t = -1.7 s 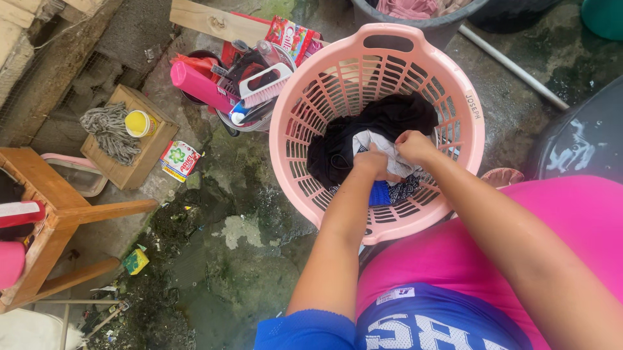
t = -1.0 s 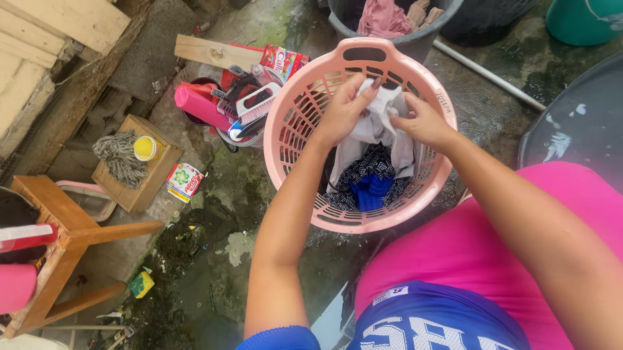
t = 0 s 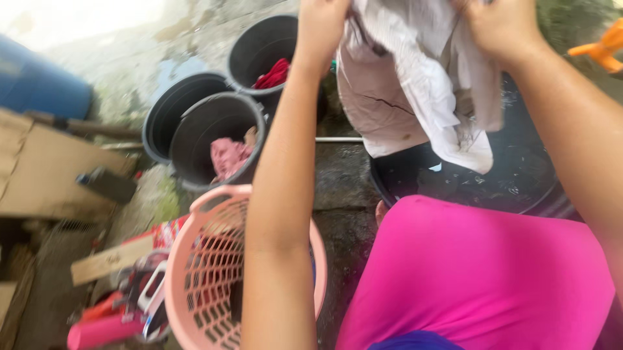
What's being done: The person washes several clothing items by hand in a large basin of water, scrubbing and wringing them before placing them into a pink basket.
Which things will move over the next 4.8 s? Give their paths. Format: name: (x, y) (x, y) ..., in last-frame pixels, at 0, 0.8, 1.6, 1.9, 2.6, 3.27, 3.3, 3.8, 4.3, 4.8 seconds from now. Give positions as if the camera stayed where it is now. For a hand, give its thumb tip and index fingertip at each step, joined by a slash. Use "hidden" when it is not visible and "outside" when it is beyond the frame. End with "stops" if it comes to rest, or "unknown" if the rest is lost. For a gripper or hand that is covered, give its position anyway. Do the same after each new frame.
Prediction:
white garment: (419, 73) (459, 146) (520, 117) (479, 127) (451, 173) (441, 202) (443, 203) (449, 189) (459, 185) (448, 191)
left hand: (350, 1)/(343, 6) (440, 196)/(440, 179) (454, 124)/(436, 122) (435, 154)/(420, 141) (472, 166)/(464, 165) (420, 143)/(415, 144) (423, 144)/(417, 146) (439, 149)/(437, 138) (445, 137)/(454, 144) (421, 138)/(418, 134)

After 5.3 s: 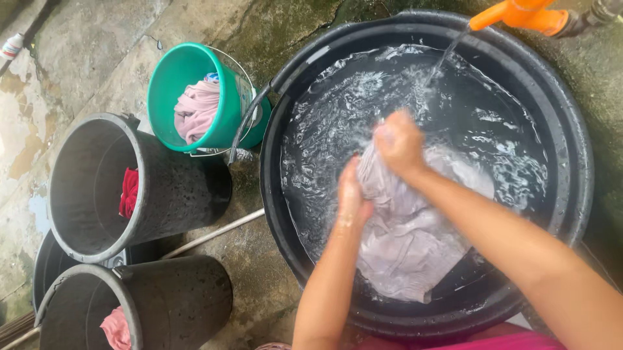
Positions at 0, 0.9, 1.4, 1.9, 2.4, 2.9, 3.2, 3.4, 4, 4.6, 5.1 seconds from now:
white garment: (411, 219) (404, 215) (405, 201) (402, 206) (399, 180) (410, 183) (409, 184) (408, 178) (400, 160) (396, 151) (394, 156)
left hand: (364, 164)/(357, 152) (351, 148)/(357, 139) (357, 161)/(347, 155) (354, 151)/(356, 141) (359, 177)/(318, 158) (366, 169)/(374, 161) (339, 157)/(329, 149) (344, 147)/(352, 139) (321, 152)/(294, 140) (343, 163)/(342, 166) (383, 151)/(396, 149)
right hand: (381, 133)/(385, 131) (356, 184)/(362, 169) (423, 112)/(439, 107) (363, 160)/(365, 158) (412, 149)/(417, 140) (366, 166)/(373, 166) (412, 134)/(426, 119) (370, 173)/(368, 168) (443, 101)/(465, 88) (434, 156)/(447, 146) (381, 141)/(390, 142)

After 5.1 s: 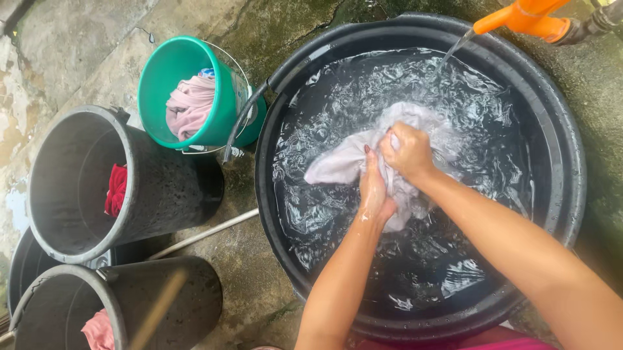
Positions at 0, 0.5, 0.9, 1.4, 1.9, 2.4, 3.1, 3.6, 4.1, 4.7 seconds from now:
white garment: (387, 163) (392, 158) (386, 157) (383, 155) (374, 151) (384, 160) (380, 166) (370, 161) (394, 156) (396, 173)
left hand: (376, 158)/(389, 156) (352, 164)/(330, 144) (392, 208)/(388, 196) (390, 199)/(366, 180) (331, 159)/(339, 158) (372, 170)/(378, 163) (353, 179)/(334, 158) (370, 169)/(365, 153) (360, 183)/(347, 153) (321, 158)/(319, 153)
right hand: (376, 147)/(385, 149) (450, 122)/(464, 106) (422, 162)/(421, 145) (437, 184)/(434, 153) (397, 188)/(391, 179) (365, 182)/(375, 180) (413, 160)/(441, 121) (353, 193)/(365, 181) (402, 146)/(408, 112) (433, 146)/(434, 146)

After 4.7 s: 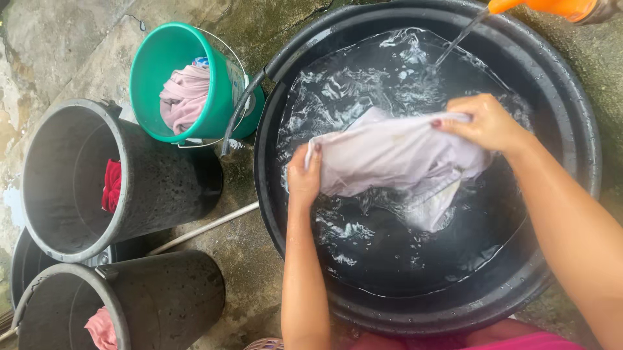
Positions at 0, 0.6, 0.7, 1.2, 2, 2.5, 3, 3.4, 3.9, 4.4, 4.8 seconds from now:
white garment: (401, 160) (427, 174) (420, 168) (427, 177) (438, 178) (432, 182) (438, 182) (439, 173) (430, 176) (437, 176) (437, 175)
left hand: (322, 147)/(320, 142) (373, 125)/(384, 122) (380, 128)/(394, 126) (372, 145)/(384, 146) (379, 149)/(392, 147) (374, 152)/(388, 154) (381, 156)/(394, 159) (379, 158)/(393, 160) (363, 165)/(369, 170) (385, 161)/(396, 164) (385, 154)/(398, 159)
right hand: (440, 131)/(441, 131) (384, 156)/(397, 161) (377, 159)/(390, 165) (395, 129)/(404, 138) (374, 157)/(386, 164) (390, 136)/(394, 141) (373, 156)/(380, 165) (375, 146)/(386, 158) (394, 148)/(402, 141) (377, 156)/(386, 158) (375, 151)/(384, 161)

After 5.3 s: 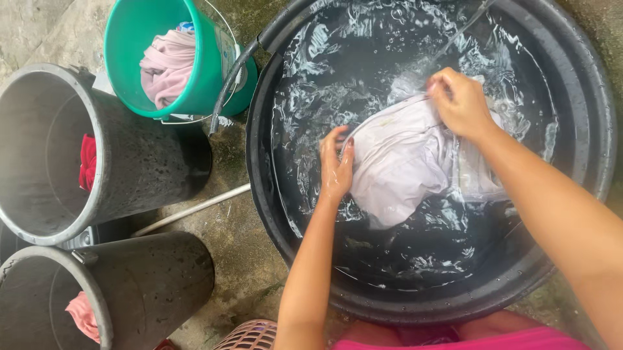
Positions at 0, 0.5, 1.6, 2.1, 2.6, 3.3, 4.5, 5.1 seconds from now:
white garment: (419, 156) (427, 156) (409, 172) (411, 173) (406, 156) (398, 140) (417, 129) (424, 132)
left hand: (352, 140)/(347, 131) (355, 156)/(348, 156) (333, 143)/(326, 119) (357, 124)/(359, 117) (362, 117)/(357, 99) (396, 166)/(392, 152) (384, 203)/(365, 204) (367, 172)/(355, 160)
right hand: (434, 88)/(433, 87) (460, 151)/(463, 139) (418, 110)/(419, 109) (371, 158)/(365, 144) (425, 76)/(435, 70) (452, 144)/(451, 134) (486, 145)/(487, 117) (430, 161)/(432, 137)

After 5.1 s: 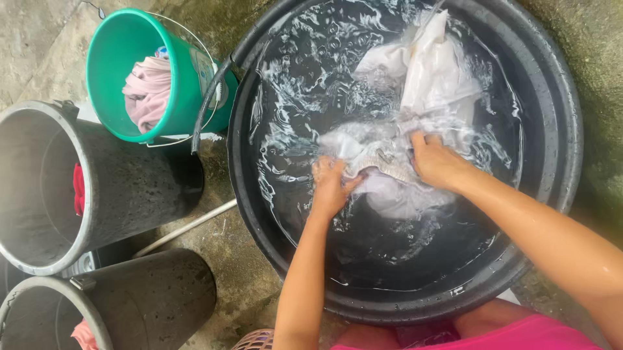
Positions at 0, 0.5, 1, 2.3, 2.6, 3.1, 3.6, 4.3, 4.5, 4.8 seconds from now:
white garment: (409, 131) (410, 138) (419, 151) (376, 126) (386, 126) (361, 39) (401, 109) (412, 101) (405, 109) (384, 113)
left hand: (356, 176)/(343, 165) (341, 157)/(318, 155) (351, 179)/(348, 165) (394, 147)/(398, 128) (392, 100)/(379, 83) (307, 59)/(261, 14) (302, 142)/(327, 135) (294, 138)/(343, 82) (296, 139)/(344, 85) (261, 134)/(288, 87)
right hand: (417, 159)/(418, 135) (430, 161)/(435, 112) (462, 144)/(440, 134) (403, 120)/(418, 52) (408, 154)/(429, 59) (391, 78)/(410, 43) (411, 61)/(441, 24) (480, 35)/(419, 34) (488, 16)/(438, 8) (456, 76)/(453, 22)

